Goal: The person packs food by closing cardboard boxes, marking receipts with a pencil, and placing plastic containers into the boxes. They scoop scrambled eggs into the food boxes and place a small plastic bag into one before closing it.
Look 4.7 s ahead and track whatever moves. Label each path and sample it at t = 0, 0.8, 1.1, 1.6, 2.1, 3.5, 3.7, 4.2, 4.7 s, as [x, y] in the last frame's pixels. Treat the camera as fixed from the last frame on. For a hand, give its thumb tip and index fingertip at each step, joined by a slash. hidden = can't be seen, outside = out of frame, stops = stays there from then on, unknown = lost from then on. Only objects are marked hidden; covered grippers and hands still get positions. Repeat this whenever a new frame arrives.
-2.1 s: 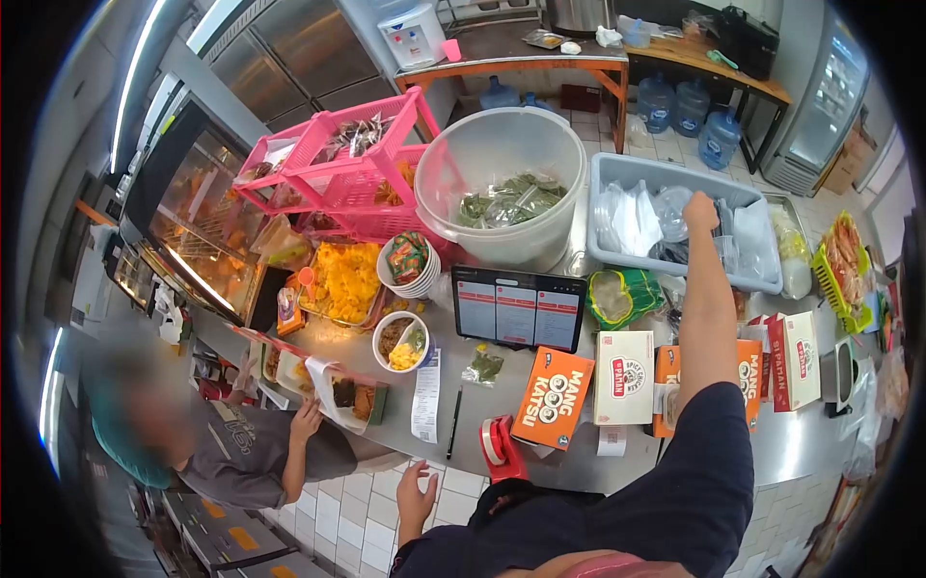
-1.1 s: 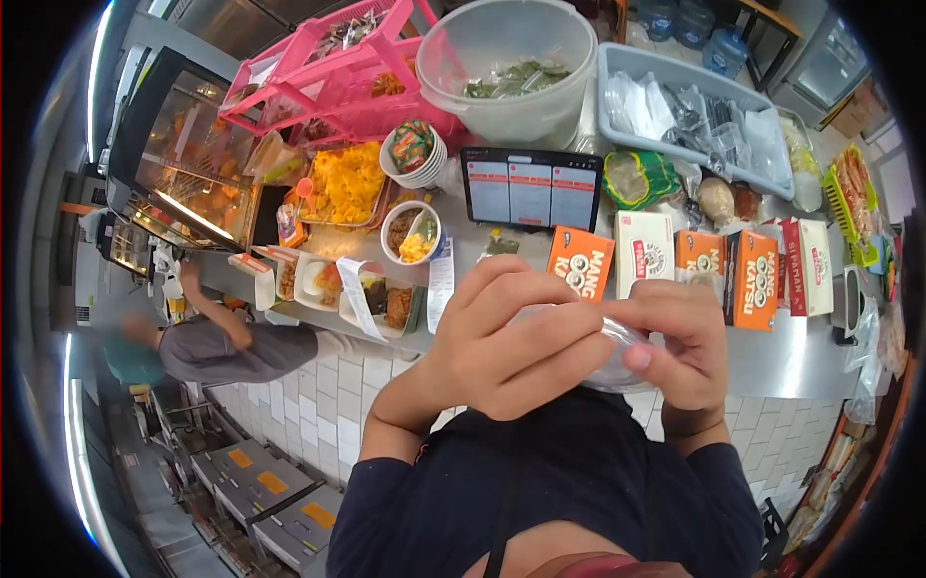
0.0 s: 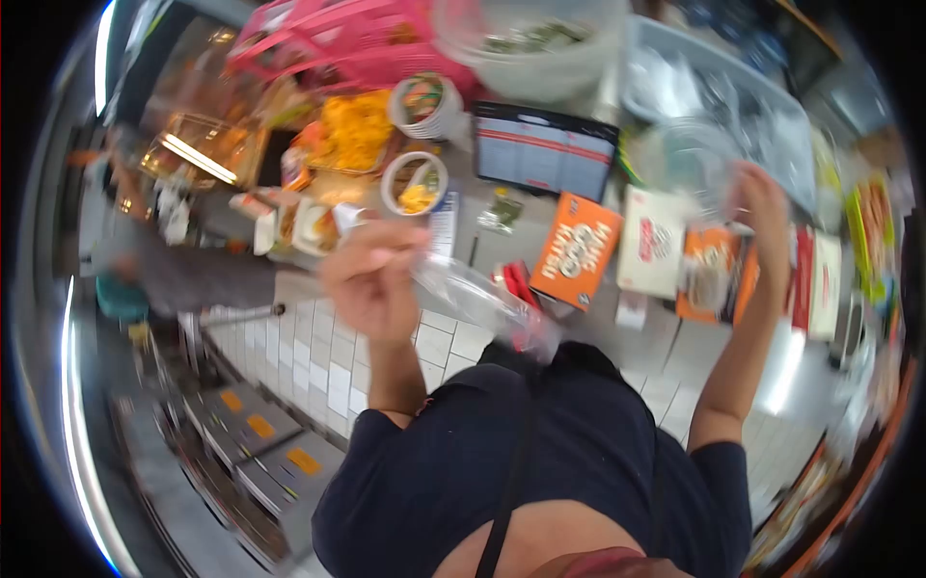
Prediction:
clear round plastic lid: [485, 305] [449, 183] [417, 183] [410, 189] [410, 189] [415, 190] [413, 188] [425, 177] [419, 177]
short paper receipt: [444, 224] [444, 224] [444, 224] [444, 224] [444, 224] [444, 224] [444, 224] [473, 227] [475, 225]
left hand: [407, 254]/[386, 239] [315, 182]/[308, 163] [391, 184]/[387, 175] [386, 194]/[389, 183] [395, 169]/[396, 179] [402, 225]/[437, 194] [400, 216]/[421, 203] [410, 207]/[417, 204] [412, 212]/[412, 205]
right hand: [746, 174]/[736, 162] [465, 172]/[468, 175] [449, 158]/[457, 161] [426, 158]/[435, 162] [424, 158]/[436, 159] [436, 232]/[441, 217] [434, 217]/[440, 216] [433, 200]/[446, 201] [436, 196]/[449, 195]

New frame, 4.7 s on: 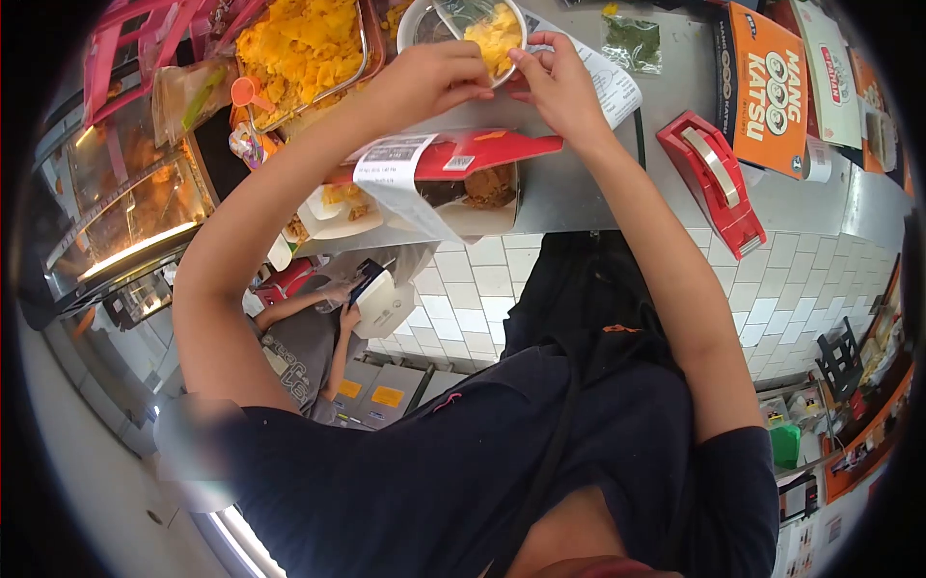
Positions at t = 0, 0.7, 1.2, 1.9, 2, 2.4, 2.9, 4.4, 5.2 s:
clear round plastic lid: [462, 32] [469, 33] outside [646, 89] [624, 78] [638, 55] [678, 53] [687, 55] [687, 55]
blue and white paper bowl of meat and egg: [462, 35] [469, 35] outside [644, 92] [622, 80] [636, 56] [675, 53] [683, 58] [683, 58]
short paper receipt: [596, 75] [578, 71] [619, 100] hidden hidden hidden hidden [640, 89] [640, 89]
long paper receipt: [398, 181] [398, 181] [398, 181] [398, 181] [398, 181] [398, 181] [398, 181] [549, 184] [567, 126]
dark green pencil: [639, 137] [627, 119] [710, 125] [841, 159] [855, 164] [869, 171] [886, 198] [671, 241] [653, 221]
small plastic bag of green sauce: [631, 42] [631, 42] [623, 39] [777, 126] [791, 130] [808, 139] [838, 155] [452, 39] [452, 39]
left hand: [486, 93]/[479, 82] [476, 79]/outside [513, 76]/outside [688, 142]/[597, 14] [678, 131]/[578, 11] [682, 91]/[574, 12] [680, 68]/[611, 34] [550, 203]/[546, 151] [614, 197]/[614, 164]
right hand: [511, 49]/[523, 43] [628, 152]/[629, 124] [678, 59]/[678, 55] [824, 176]/[828, 172] [835, 185]/[839, 180] [850, 196]/[853, 194] [865, 209]/[868, 208] [623, 230]/[648, 200] [636, 186]/[652, 199]

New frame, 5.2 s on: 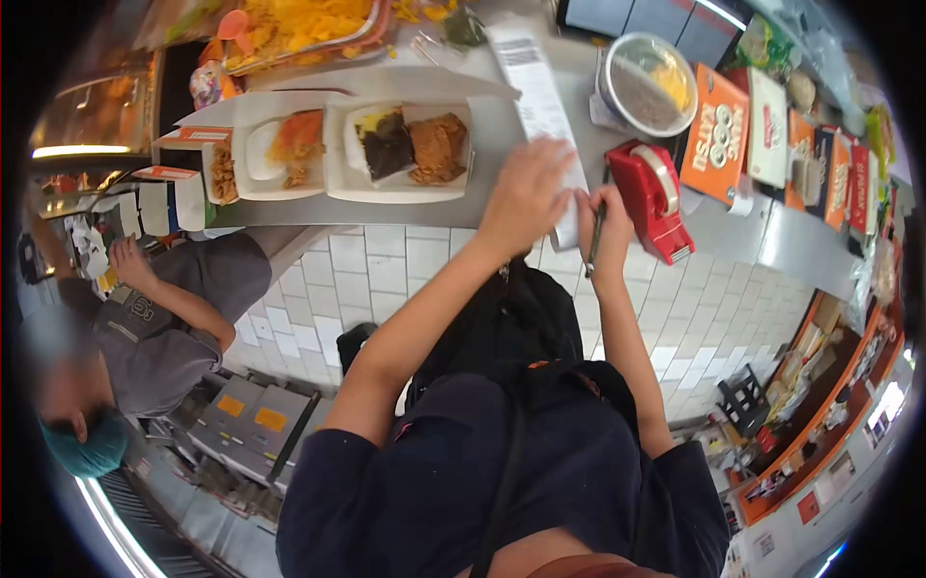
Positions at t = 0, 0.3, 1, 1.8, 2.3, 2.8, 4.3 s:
long paper receipt: [540, 123] [557, 165] [536, 135] stops
dark green pencil: [598, 221] [617, 242] [615, 165] [623, 188] [610, 180] [612, 182] [624, 196]
left hand: [568, 192]/[577, 159] [557, 184]/[526, 122] [555, 184]/[528, 115] [557, 198]/[531, 117] [561, 199]/[541, 135] [564, 198]/[544, 131] [554, 186]/[534, 128]
right hand: [584, 191]/[598, 204] [591, 209]/[590, 195] [567, 145]/[567, 135] [577, 163]/[579, 155] [581, 165]/[578, 154] [578, 164]/[579, 150] [566, 167]/[562, 159]

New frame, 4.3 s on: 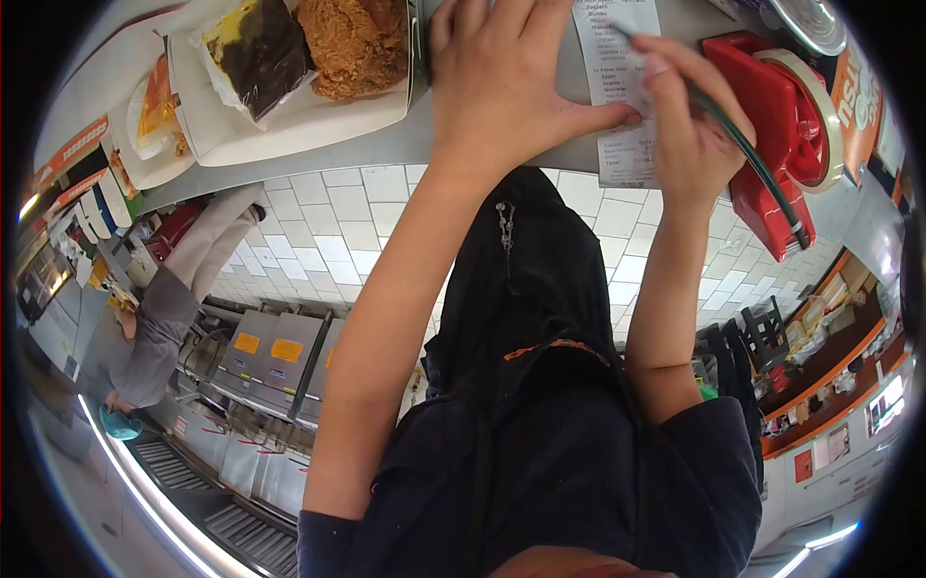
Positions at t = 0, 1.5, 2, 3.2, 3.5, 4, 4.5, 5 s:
dark green pencil: [726, 126] [683, 55] stops
left hand: [611, 90]/outside [472, 334]/[556, 215] unknown

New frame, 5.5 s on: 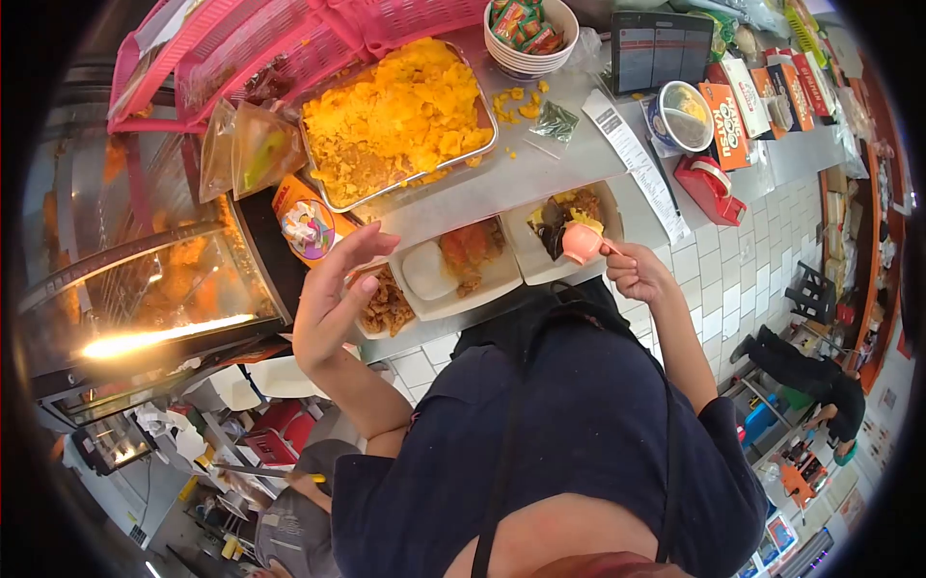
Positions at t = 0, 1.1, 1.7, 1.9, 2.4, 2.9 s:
small orange plastic scoop: [582, 241] [315, 139] stops
cardboard meal box with fried chicken and sauce packet: [564, 231] [564, 231] [564, 231] [564, 231] [578, 222] [597, 222]
small plastic bag of green sauce: hidden hidden hidden [665, 277] [591, 191] [607, 194]
scoopful of scrambled egg: [582, 224] [573, 259] [573, 259] [573, 259] [589, 252] [608, 249]
left hand: [378, 275]/[376, 219] [556, 311]/[538, 287] [564, 269]/[563, 276] [544, 266]/[541, 270] [550, 262]/[538, 265] [571, 250]/[560, 268]
right hand: [609, 236]/[606, 242] outside [757, 47]/[733, 31] [664, 219]/[649, 212] [622, 213]/[624, 212] [644, 216]/[646, 223]

